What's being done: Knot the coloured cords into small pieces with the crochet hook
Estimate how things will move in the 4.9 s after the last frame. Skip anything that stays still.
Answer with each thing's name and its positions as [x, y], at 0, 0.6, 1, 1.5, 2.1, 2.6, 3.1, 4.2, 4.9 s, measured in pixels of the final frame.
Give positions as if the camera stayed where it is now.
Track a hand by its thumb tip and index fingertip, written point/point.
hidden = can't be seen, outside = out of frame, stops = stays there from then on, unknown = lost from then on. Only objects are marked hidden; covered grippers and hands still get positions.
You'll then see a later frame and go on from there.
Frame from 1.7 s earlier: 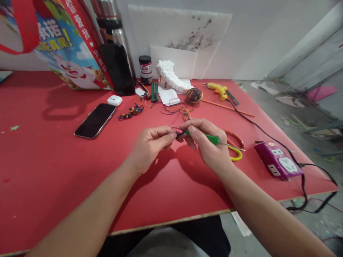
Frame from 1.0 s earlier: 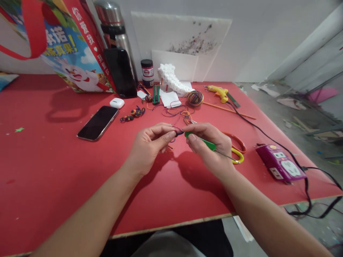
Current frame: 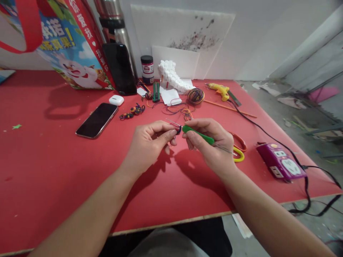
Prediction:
green-handled crochet hook: [204, 137] [206, 137] [204, 141] [198, 143] [201, 135] [208, 131] [210, 130] [211, 130] [213, 131]
small knotted coloured cord piece: [178, 130] [173, 127] [171, 125] [174, 126] [184, 137] [184, 134] [181, 132] stops
left hand: [181, 131]/[180, 137] [180, 130]/[175, 122] [175, 128]/[171, 117] [180, 130]/[174, 122] [190, 139]/[182, 131] [188, 137]/[184, 131] [184, 133]/[181, 128] [184, 131]/[180, 131] [187, 135]/[180, 130]
right hand: [187, 132]/[187, 126] [191, 132]/[188, 126] [188, 134]/[187, 129] [184, 136]/[182, 129] [200, 120]/[194, 132] [209, 114]/[201, 128] [211, 114]/[204, 127] [213, 112]/[202, 126] [215, 112]/[205, 127]

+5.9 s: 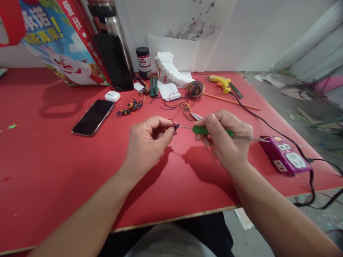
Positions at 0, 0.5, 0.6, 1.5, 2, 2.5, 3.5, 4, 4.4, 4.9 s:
green-handled crochet hook: [214, 132] [210, 132] [210, 131] [206, 128] [207, 128] [208, 127] [213, 128] [217, 126] stops
left hand: [179, 128]/[176, 127] [178, 127]/[173, 125] [178, 127]/[173, 125] [179, 126]/[175, 126] [177, 124]/[173, 125] [178, 126]/[175, 125] [173, 131]/[177, 135] [183, 130]/[179, 133] [182, 129]/[178, 132] [181, 129]/[178, 128]
right hand: [206, 114]/[199, 130] [207, 115]/[196, 129] [207, 114]/[196, 127] [205, 111]/[194, 124] [205, 111]/[194, 122] [207, 110]/[195, 123] [214, 101]/[199, 129] [218, 96]/[204, 129] [218, 96]/[204, 129] [222, 94]/[207, 127]

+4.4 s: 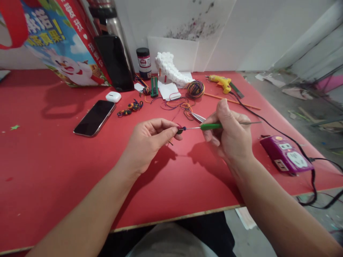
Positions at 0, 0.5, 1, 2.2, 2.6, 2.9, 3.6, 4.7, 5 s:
green-handled crochet hook: [217, 126] [219, 124] [213, 123] [212, 124] [212, 124] [211, 127] [209, 130] [209, 131] [214, 142]
small knotted coloured cord piece: [181, 130] [180, 128] [177, 125] [177, 125] [177, 125] [177, 125] [176, 125] [175, 126] [174, 127]
left hand: [182, 129]/[179, 131] [182, 128]/[179, 128] [178, 126]/[176, 126] [179, 126]/[175, 126] [179, 127]/[175, 126] [179, 127]/[174, 127] [180, 127]/[173, 127] [172, 128]/[174, 129] [171, 129]/[173, 131]
right hand: [219, 96]/[205, 128] [223, 94]/[207, 127] [213, 104]/[201, 123] [213, 102]/[199, 121] [212, 102]/[199, 122] [208, 108]/[197, 127] [207, 113]/[198, 134] [203, 115]/[195, 134] [193, 127]/[189, 142]

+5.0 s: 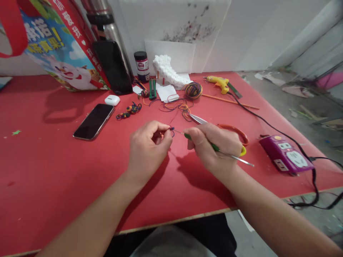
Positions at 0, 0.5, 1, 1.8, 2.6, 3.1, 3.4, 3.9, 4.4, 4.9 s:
green-handled crochet hook: [210, 144] [205, 151] [201, 147] [195, 147] [195, 144] [193, 143] [190, 145] [188, 141] [193, 138] [192, 141]
left hand: [169, 131]/[170, 133] [177, 131]/[172, 133] [177, 127]/[174, 120] [180, 130]/[176, 119] [173, 127]/[168, 115] [170, 126]/[165, 110] [172, 125]/[164, 111] [171, 125]/[166, 111] [171, 126]/[167, 110] [168, 125]/[164, 107]
right hand: [189, 130]/[186, 144] [183, 136]/[178, 143] [186, 140]/[176, 136] [178, 139]/[170, 134] [182, 137]/[174, 131] [181, 138]/[172, 132] [179, 138]/[170, 131] [175, 140]/[168, 129] [180, 135]/[170, 130] [178, 139]/[168, 130]

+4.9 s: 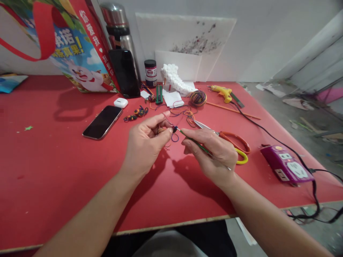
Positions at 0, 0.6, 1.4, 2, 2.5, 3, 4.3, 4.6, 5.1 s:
green-handled crochet hook: [199, 145] [203, 144] [209, 136] [203, 131] [201, 131] [200, 132] [200, 135] [199, 134] [197, 144]
small knotted coloured cord piece: [175, 130] [172, 127] [176, 141] [177, 130] [177, 132] [177, 130] [182, 132] stops
left hand: [177, 129]/[174, 112] [174, 126]/[171, 112] [174, 142]/[189, 125] [182, 134]/[183, 119] [179, 132]/[178, 117] [183, 132]/[177, 111] [188, 138]/[180, 112] [186, 135]/[179, 109] [190, 132]/[178, 112]
right hand: [186, 142]/[179, 134] [190, 140]/[181, 136] [203, 136]/[203, 134] [201, 128]/[198, 128] [199, 128]/[195, 129] [199, 130]/[194, 128] [200, 131]/[191, 128] [199, 130]/[192, 128] [186, 146]/[184, 131]

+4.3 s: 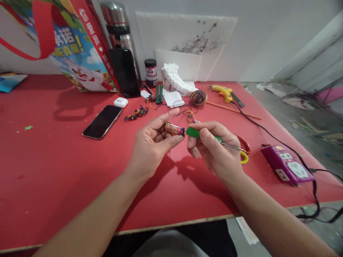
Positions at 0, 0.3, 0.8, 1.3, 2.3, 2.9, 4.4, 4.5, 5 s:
green-handled crochet hook: [200, 135] [200, 134] [198, 144] [210, 138] [204, 133] [199, 136] [211, 142] [211, 142] [202, 143]
small knotted coloured cord piece: [182, 132] [183, 131] [182, 131] [174, 131] [177, 130] [179, 134] [186, 155] [185, 154] [177, 145]
left hand: [188, 138]/[181, 112] [186, 135]/[180, 109] [190, 132]/[179, 111] [179, 133]/[175, 111] [184, 136]/[178, 109] [186, 141]/[184, 118] [187, 159]/[197, 137] [186, 158]/[196, 136] [176, 149]/[181, 132]
right hand: [200, 131]/[192, 128] [200, 130]/[192, 128] [187, 146]/[185, 130] [205, 137]/[196, 130] [204, 128]/[194, 127] [199, 132]/[189, 130] [212, 131]/[204, 141] [210, 132]/[204, 141] [194, 136]/[193, 147]

